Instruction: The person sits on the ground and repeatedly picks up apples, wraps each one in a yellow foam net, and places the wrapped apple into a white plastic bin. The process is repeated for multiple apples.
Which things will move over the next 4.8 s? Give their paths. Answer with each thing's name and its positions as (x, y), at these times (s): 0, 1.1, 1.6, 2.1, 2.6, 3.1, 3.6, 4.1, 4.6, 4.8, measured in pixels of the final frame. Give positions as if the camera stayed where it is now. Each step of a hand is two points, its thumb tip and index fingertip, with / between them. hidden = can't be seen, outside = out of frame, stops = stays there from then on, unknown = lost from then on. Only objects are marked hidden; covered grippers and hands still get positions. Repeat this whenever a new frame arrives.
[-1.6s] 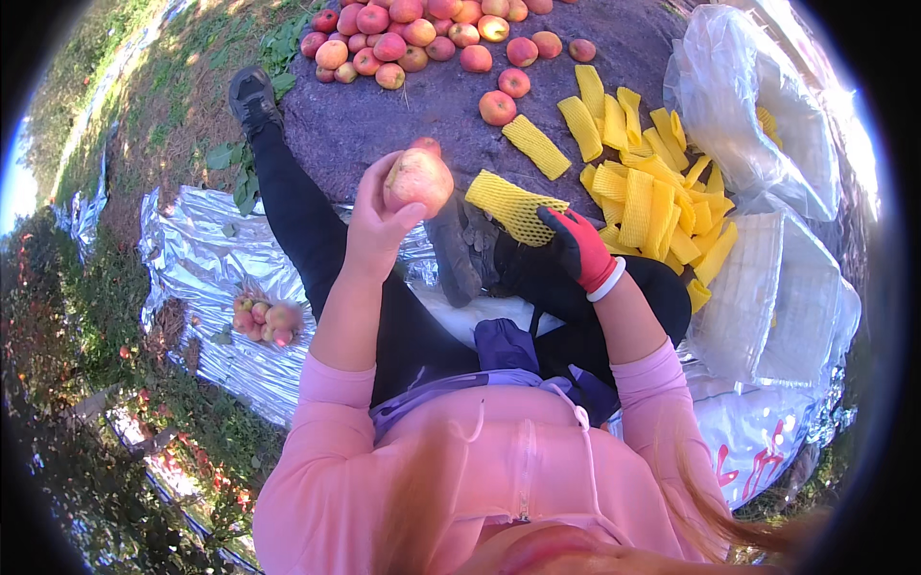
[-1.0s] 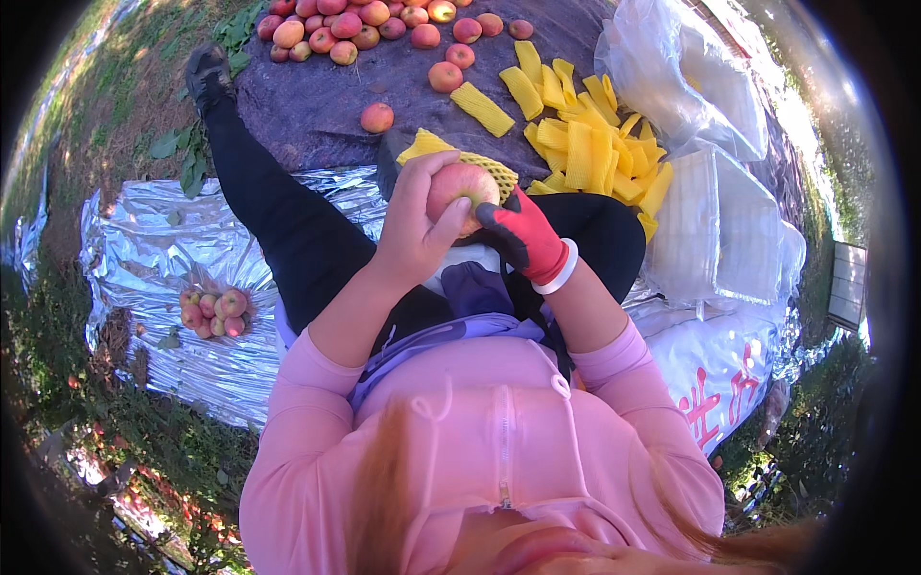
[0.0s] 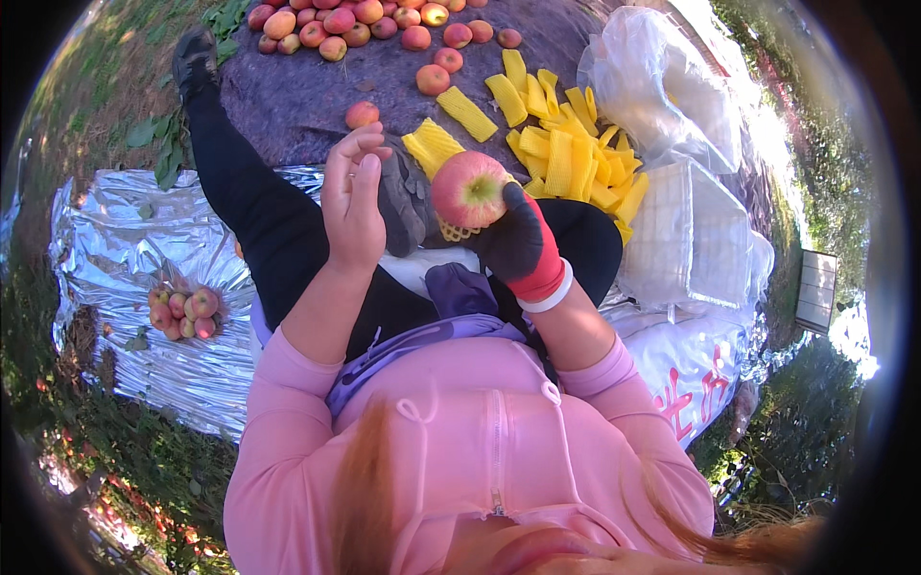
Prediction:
red-green apple: (469, 190) (459, 204) (473, 177) (483, 178) (472, 168) (471, 188) (492, 166) (501, 168) (633, 110) (699, 98)
yellow foam net: (436, 152) (457, 195) (471, 168) (482, 176) (472, 169) (471, 190) (493, 165) (502, 164) (633, 107) (699, 96)
left hand: (386, 169)/(399, 154) (464, 237)/(457, 229) (477, 215)/(480, 202) (443, 165)/(429, 122) (447, 175)/(439, 131) (420, 211)/(436, 144) (485, 206)/(490, 184) (497, 206)/(463, 130) (447, 190)/(435, 158) (463, 204)/(459, 184)
right hand: (512, 182)/(466, 166) (481, 214)/(477, 170) (492, 202)/(483, 157) (489, 206)/(495, 145) (466, 222)/(502, 145) (464, 251)/(505, 132) (462, 206)/(524, 122) (494, 199)/(515, 138) (629, 106)/(643, 107) (683, 89)/(714, 107)

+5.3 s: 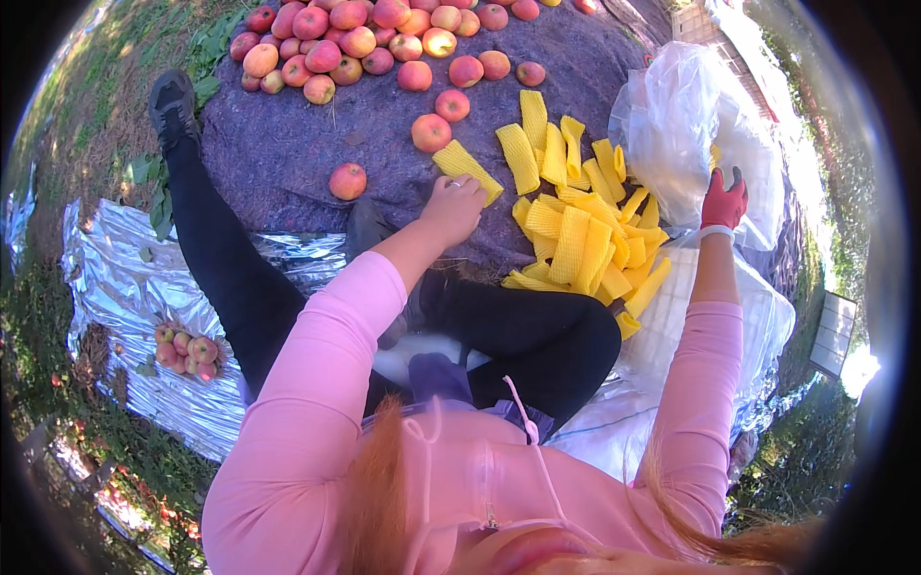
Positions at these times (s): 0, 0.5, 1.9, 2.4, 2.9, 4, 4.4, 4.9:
red-yellow apple: (430, 132) (430, 132) (430, 132) (430, 132) (430, 132) (454, 322) (464, 413) (448, 426)
yellow foam net: (469, 171) (473, 185) (479, 332) (492, 324) (495, 279) (519, 332) (482, 418) (435, 422)
left hand: (475, 218)/(480, 198) (475, 198)/(479, 193) (480, 297)/(493, 281) (486, 273)/(488, 273) (478, 202)/(468, 192) (458, 345)/(455, 288) (390, 319)/(408, 262) (417, 391)/(436, 376)
right hand: (712, 169)/(727, 163) (472, 313)/(469, 292) (490, 293)/(491, 276) (515, 305)/(485, 296) (519, 287)/(489, 266) (490, 363)/(485, 308) (481, 450)/(466, 362) (476, 457)/(448, 365)

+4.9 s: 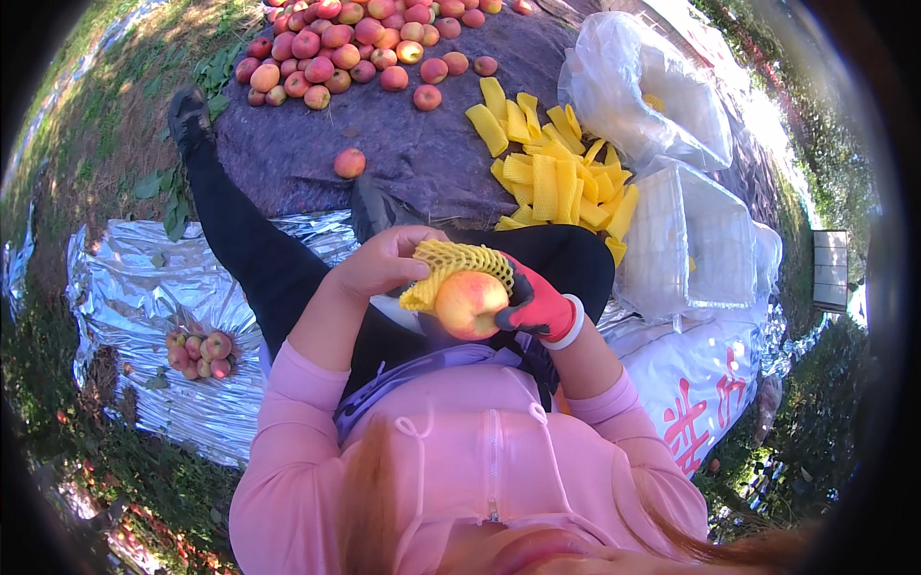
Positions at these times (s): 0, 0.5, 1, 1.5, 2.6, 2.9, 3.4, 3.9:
red-yellow apple: (471, 305) (501, 215) (665, 92) hidden hidden hidden hidden hidden
yellow foam net: (458, 267) (494, 206) (661, 90) hidden hidden hidden hidden hidden
yellow foam net: (486, 128) (486, 128) (486, 128) (486, 128) (451, 175) (476, 262) (484, 261) (485, 263)
left hand: (436, 263)/(450, 261) (505, 297)/(502, 286) (474, 263)/(472, 258) (468, 253)/(466, 249) (413, 190)/(419, 184) (475, 220)/(486, 209) (469, 223)/(471, 215) (460, 218)/(472, 217)
right hand: (503, 324)/(459, 257) (506, 213)/(502, 181) (660, 108)/(681, 90) (606, 97)/(613, 85) (483, 165)/(483, 170) (479, 235)/(488, 197) (481, 241)/(480, 220) (506, 216)/(481, 214)

